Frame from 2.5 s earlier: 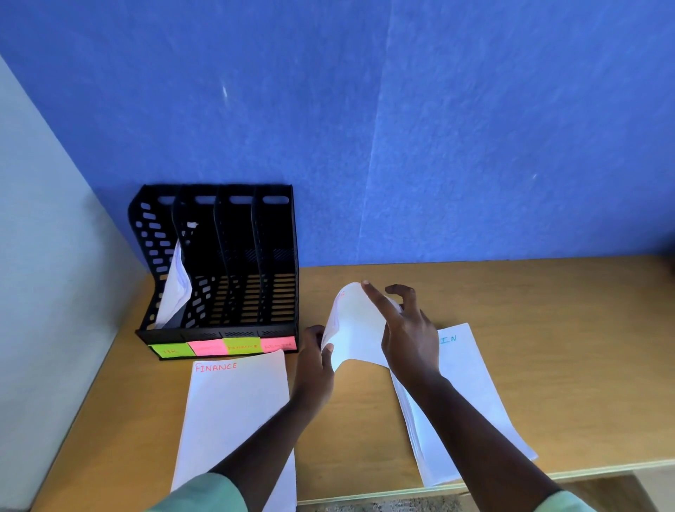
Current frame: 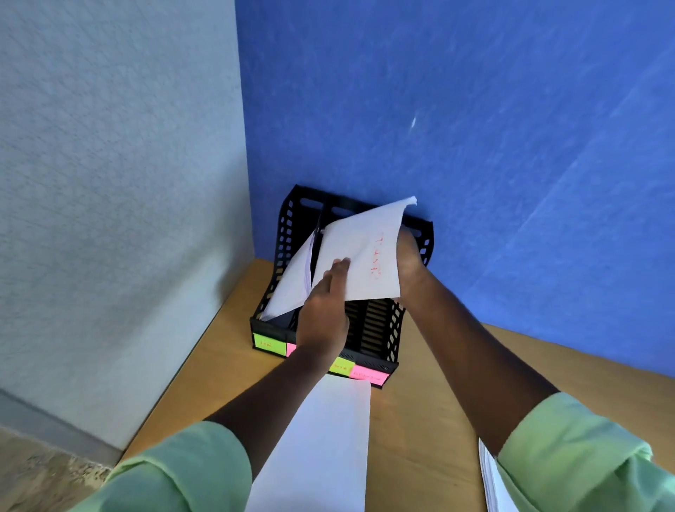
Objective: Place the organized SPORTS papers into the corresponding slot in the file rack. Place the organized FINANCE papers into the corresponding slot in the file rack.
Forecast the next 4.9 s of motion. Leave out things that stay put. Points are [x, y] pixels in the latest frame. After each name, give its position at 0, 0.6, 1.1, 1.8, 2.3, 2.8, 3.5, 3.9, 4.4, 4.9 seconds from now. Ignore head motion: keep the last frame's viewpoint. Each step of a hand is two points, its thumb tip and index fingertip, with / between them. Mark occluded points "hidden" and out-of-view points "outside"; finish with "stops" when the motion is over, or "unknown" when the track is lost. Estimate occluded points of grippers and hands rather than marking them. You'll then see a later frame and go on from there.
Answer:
SPORTS paper stack: [359, 253] [345, 262] [323, 284] [324, 295] stops
FINANCE paper stack: [322, 449] [322, 449] [322, 449] [322, 449] [322, 449] [323, 475] [380, 425] [391, 411] [371, 427] [386, 422]
left hand: [329, 309]/[342, 260] [338, 316]/[338, 279] [292, 319]/[310, 294] [290, 350]/[309, 325] [262, 418]/[258, 401] [287, 433]/[287, 430] [336, 398]/[345, 400] [341, 413]/[348, 399] [323, 403]/[346, 386] [314, 400]/[296, 382]
right hand: [387, 219]/[366, 234] [352, 256]/[352, 255] [326, 271]/[326, 272] [363, 278]/[364, 292] [370, 412]/[381, 405] [361, 451]/[374, 437] [413, 419]/[413, 407] [411, 422]/[415, 412] [441, 413]/[477, 377] [441, 431]/[448, 425]

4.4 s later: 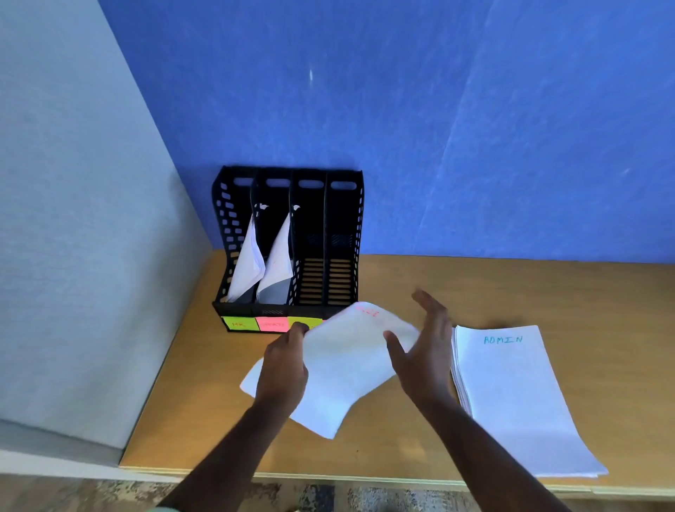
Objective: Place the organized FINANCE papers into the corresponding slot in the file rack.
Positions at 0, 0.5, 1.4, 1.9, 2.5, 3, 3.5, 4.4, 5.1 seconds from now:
FINANCE paper stack: [332, 364] [346, 357] [340, 361] [343, 345] [354, 363] [375, 330] [367, 344] [338, 282] [339, 237]
left hand: [288, 357]/[306, 336] [280, 357]/[262, 346] [281, 385]/[279, 373] [293, 379]/[295, 360] [307, 357]/[286, 334] [337, 362]/[337, 351] [324, 366]/[327, 352] [315, 365]/[310, 317] [308, 319]/[309, 265]
right hand: [391, 336]/[415, 297] [399, 353]/[403, 346] [390, 385]/[394, 377] [383, 368]/[395, 364] [389, 362]/[383, 355] [398, 339]/[399, 323] [388, 353]/[386, 344] [346, 268]/[335, 264] [354, 221]/[344, 216]

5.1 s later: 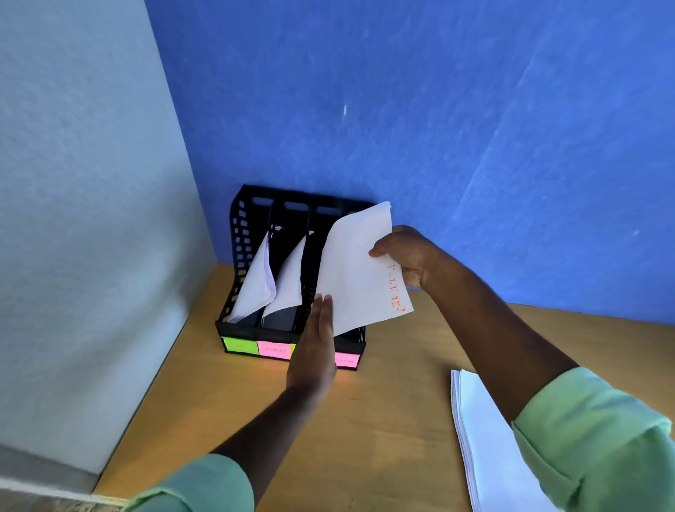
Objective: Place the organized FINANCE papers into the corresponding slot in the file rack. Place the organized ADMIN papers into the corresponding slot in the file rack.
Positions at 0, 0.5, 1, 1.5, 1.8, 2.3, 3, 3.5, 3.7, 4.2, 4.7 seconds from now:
FINANCE paper stack: [356, 270] [339, 256] [330, 251] [334, 275] [324, 285] [318, 284] [319, 296] stops
ADMIN paper stack: [498, 449] [498, 449] [498, 449] [498, 449] [498, 449] [498, 449] [498, 449] [498, 449] [498, 449] [498, 449] [570, 480]
left hand: [316, 351]/[324, 295] [306, 344]/[305, 300] [310, 336]/[317, 314] [321, 340]/[316, 321] [322, 345]/[321, 317] [313, 333]/[306, 308] [314, 357]/[313, 336] [336, 384]/[327, 354] [380, 399]/[365, 370] [472, 448]/[451, 436] [471, 449]/[450, 440]
right hand: [375, 257]/[365, 250] [355, 239]/[344, 231] [349, 235]/[341, 228] [341, 250]/[340, 248] [327, 258]/[339, 252] [316, 272]/[318, 274] [345, 281]/[342, 301] [404, 339]/[398, 351] [438, 370]/[433, 373] [545, 434]/[559, 429] [532, 449]/[536, 449]

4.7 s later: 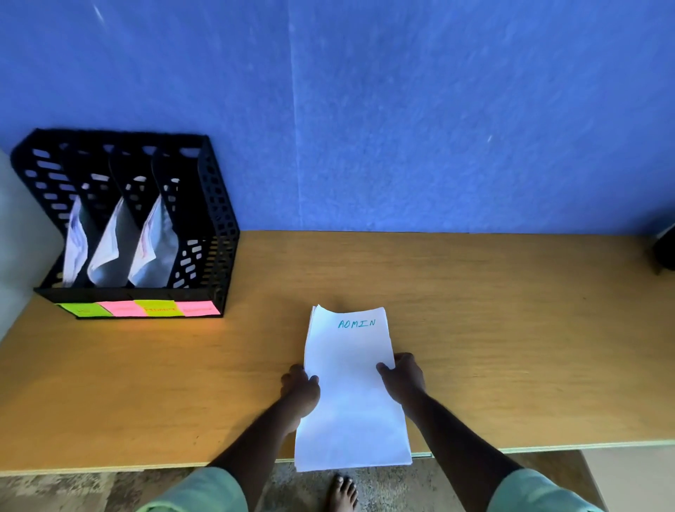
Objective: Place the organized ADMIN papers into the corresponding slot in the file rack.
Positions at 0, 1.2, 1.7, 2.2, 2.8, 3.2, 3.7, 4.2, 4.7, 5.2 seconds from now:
ADMIN paper stack: [351, 389] [240, 306] [217, 335] [225, 307] [221, 330] [223, 326] [231, 313] [226, 322] [246, 280] [237, 295]
left hand: [314, 374]/[302, 369] [241, 313]/[243, 302] [225, 297]/[230, 276] [195, 314]/[192, 295] [201, 335]/[197, 326] [199, 324]/[192, 312] [221, 341]/[227, 328] [238, 299]/[241, 286] [247, 306]/[245, 287] [234, 310]/[237, 298]
right hand: [381, 365]/[389, 365] [315, 315]/[318, 296] [309, 301]/[306, 284] [329, 312]/[329, 301] [330, 329]/[331, 317] [333, 320]/[348, 303] [310, 328]/[313, 315] [315, 317]/[310, 306] [293, 310]/[290, 284] [313, 282]/[306, 249]

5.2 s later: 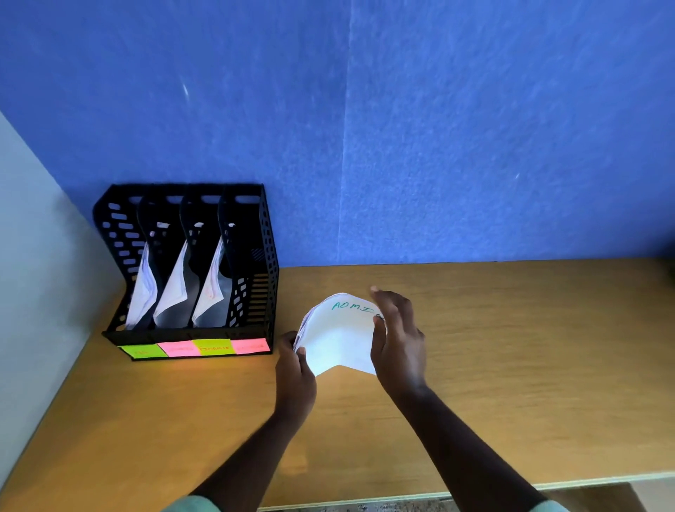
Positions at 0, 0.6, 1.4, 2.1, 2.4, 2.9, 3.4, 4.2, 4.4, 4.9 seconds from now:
ADMIN paper stack: [342, 334] [339, 330] [340, 330] [330, 324] [318, 315] [276, 302] [254, 248] [245, 247] [245, 258] [236, 272]
left hand: [300, 347]/[303, 335] [297, 342]/[299, 322] [306, 357]/[305, 340] [299, 352]/[300, 328] [285, 386]/[292, 336] [252, 393]/[230, 337] [228, 326]/[214, 280] [227, 317]/[224, 287] [227, 319]/[227, 289] [226, 317]/[221, 283]
right hand: [380, 318]/[378, 287] [379, 313]/[414, 278] [364, 344]/[365, 348] [352, 286]/[348, 310] [313, 290]/[320, 291] [289, 291]/[279, 285] [270, 233]/[257, 227] [258, 231]/[253, 228] [254, 241]/[251, 241] [237, 266]/[241, 265]

